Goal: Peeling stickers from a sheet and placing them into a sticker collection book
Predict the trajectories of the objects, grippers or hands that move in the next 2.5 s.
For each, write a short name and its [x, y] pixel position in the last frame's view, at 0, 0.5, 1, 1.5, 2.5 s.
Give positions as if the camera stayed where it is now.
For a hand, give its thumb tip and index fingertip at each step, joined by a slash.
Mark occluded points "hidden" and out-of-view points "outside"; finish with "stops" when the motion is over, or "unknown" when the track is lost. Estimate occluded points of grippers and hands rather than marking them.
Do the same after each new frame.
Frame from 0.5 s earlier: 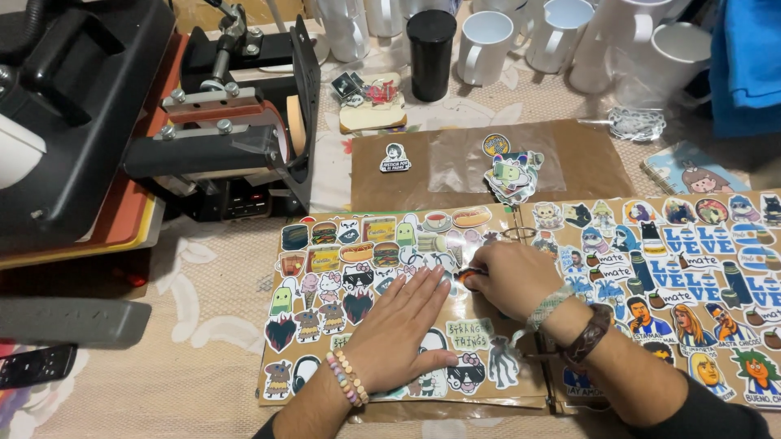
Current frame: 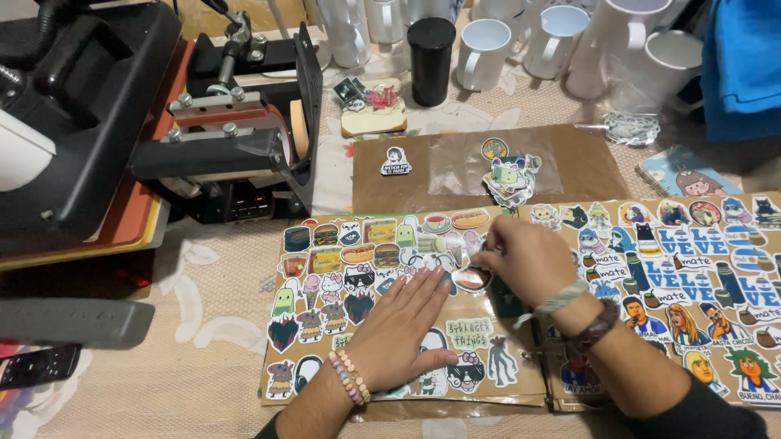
dark green sticker: [505, 300] [505, 296] [509, 286] [501, 292] [502, 285]
left hand: [458, 358]/[448, 284] [479, 356]/[470, 275] [494, 344]/[481, 273] stops
right hand: [474, 260]/[498, 252] [523, 300]/[518, 277] [501, 310]/[508, 276] [501, 301]/[507, 285] [504, 288]/[507, 276]

